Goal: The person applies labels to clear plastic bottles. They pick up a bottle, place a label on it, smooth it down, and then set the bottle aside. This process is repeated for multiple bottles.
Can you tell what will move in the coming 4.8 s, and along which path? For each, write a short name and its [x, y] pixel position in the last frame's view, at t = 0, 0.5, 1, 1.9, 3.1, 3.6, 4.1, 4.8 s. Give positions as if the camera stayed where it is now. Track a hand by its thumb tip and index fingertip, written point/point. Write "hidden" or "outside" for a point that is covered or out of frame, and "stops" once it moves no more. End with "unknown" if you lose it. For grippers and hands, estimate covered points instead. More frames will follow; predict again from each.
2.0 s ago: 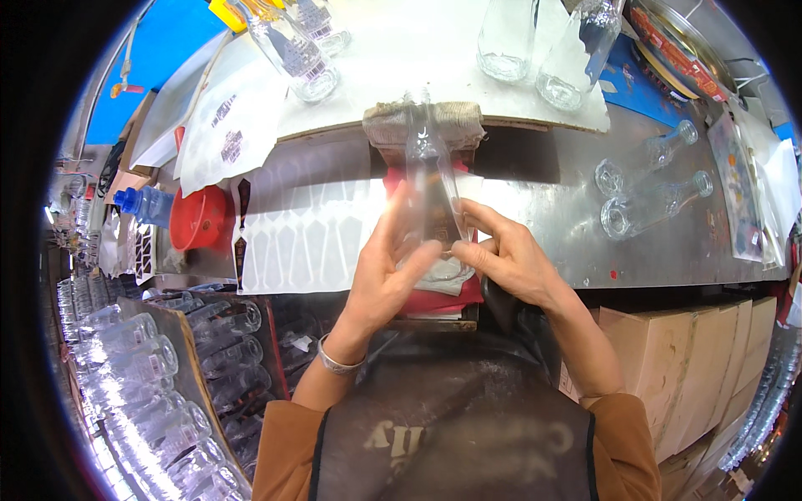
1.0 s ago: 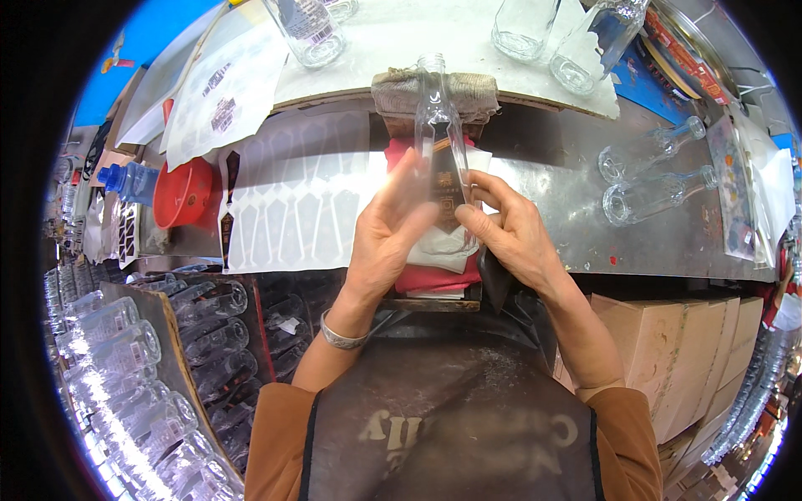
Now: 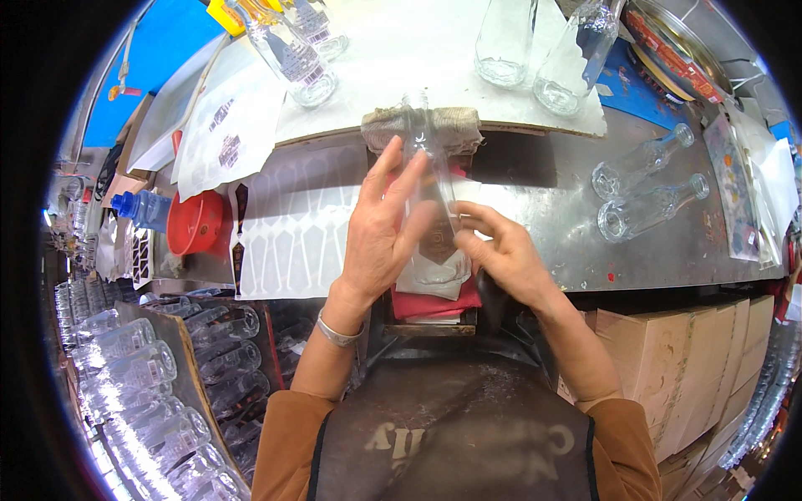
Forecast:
black squeegee card: [494, 298] [454, 127] [449, 107] [462, 305] [480, 220] [481, 231] [502, 201] [488, 169]
left hand: [428, 205]/[423, 157] [434, 208]/[392, 139] [436, 205]/[386, 136] [357, 211]/[365, 180] [407, 145]/[430, 160] [404, 153]/[438, 165] [409, 150]/[440, 154] [404, 152]/[441, 153]
right hand: [466, 229]/[462, 208] [462, 131]/[457, 104] [455, 104]/[447, 80] [471, 289]/[455, 281] [429, 144]/[439, 176] [428, 167]/[436, 177] [503, 155]/[482, 160] [493, 158]/[488, 135]

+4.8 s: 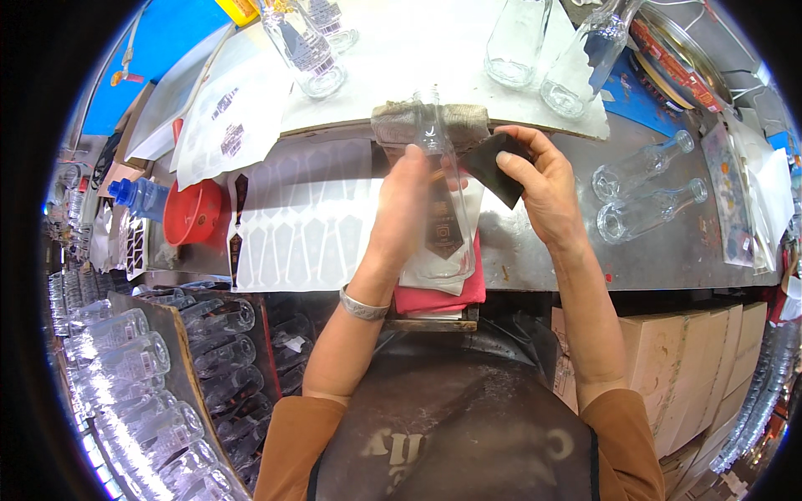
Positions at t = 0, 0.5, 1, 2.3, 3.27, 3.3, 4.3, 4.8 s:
black squeegee card: [494, 167] [455, 141] [455, 126] hidden hidden hidden [489, 276] [485, 276]
clear barcode label: [232, 139] [232, 139] [232, 139] [232, 139] [276, 157] [296, 154] [435, 202] [435, 203]
left hand: [411, 145]/[446, 149] [391, 147]/[441, 148] [364, 163]/[386, 153] [303, 165]/[257, 136] [279, 174]/[281, 154] [303, 179]/[299, 151] [422, 220]/[425, 171] [432, 220]/[429, 168]
right hand: [500, 155]/[494, 133] [463, 137]/[447, 111] [452, 165]/[434, 142] [497, 245]/[498, 224] [462, 276]/[473, 219] [460, 275]/[472, 217] [455, 214]/[459, 189] [451, 218]/[457, 192]

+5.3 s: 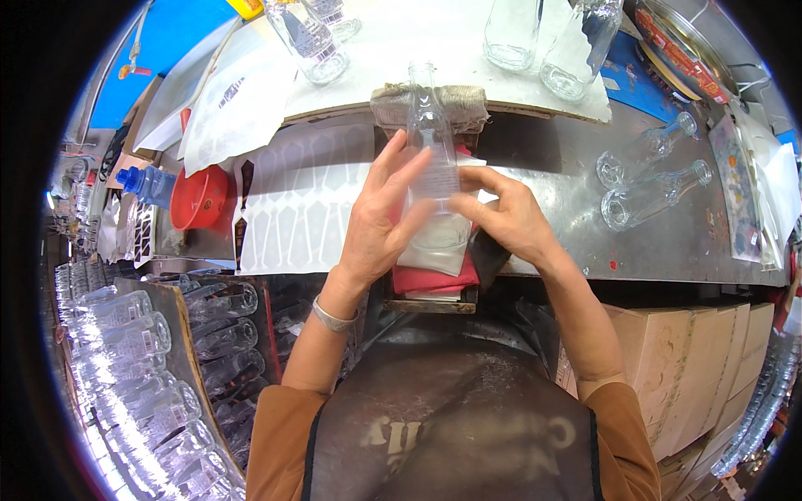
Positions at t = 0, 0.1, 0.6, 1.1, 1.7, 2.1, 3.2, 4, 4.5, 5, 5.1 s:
clear bottle with dark label: [432, 163] [433, 162] [437, 162] [441, 158] [441, 170] [430, 170] [425, 197] outside outside stops
black squeegee card: [489, 256] [507, 227] [492, 151] [412, 201] [431, 121] [459, 188] [469, 321] [519, 247] [533, 262] [488, 261] hidden
clear barcode label: [435, 185] [437, 187] [441, 188] [443, 189] [445, 190] [430, 197] hidden outside outside stops
clear plain bottle: [515, 29] [515, 29] [515, 29] [515, 29] [515, 29] [515, 29] [515, 29] [515, 29] [493, 8] [437, 177] [437, 169]
right hand: [460, 191]/[460, 174] [491, 165]/[478, 170] [490, 171]/[483, 144] [429, 201]/[418, 185] [438, 158]/[437, 145] [484, 205]/[474, 183] [489, 325]/[482, 308] [523, 251]/[523, 235] [554, 237]/[534, 232] [455, 196]/[439, 187] [458, 194]/[450, 184]

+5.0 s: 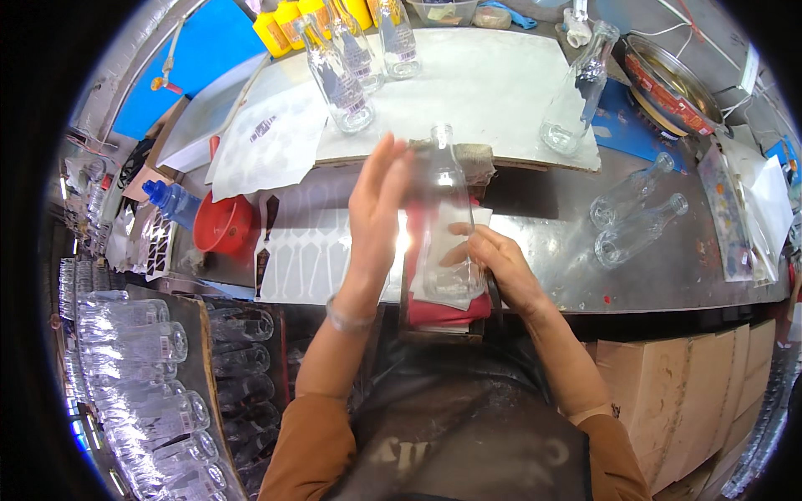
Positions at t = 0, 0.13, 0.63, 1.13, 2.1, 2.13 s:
black tie-shaped label: [271, 212] [271, 212] [271, 212] [271, 212] [297, 254] [296, 254]
left hand: [403, 169]/[395, 138] [437, 265]/[418, 202] [459, 299]/[418, 233] [421, 279]/[381, 228] [335, 270]/[315, 245] [342, 285]/[323, 257]
right hand: [466, 239]/[451, 232] [468, 237]/[460, 229] [466, 270]/[472, 239] [496, 279]/[497, 252] [506, 281]/[505, 263] [510, 282]/[508, 264]

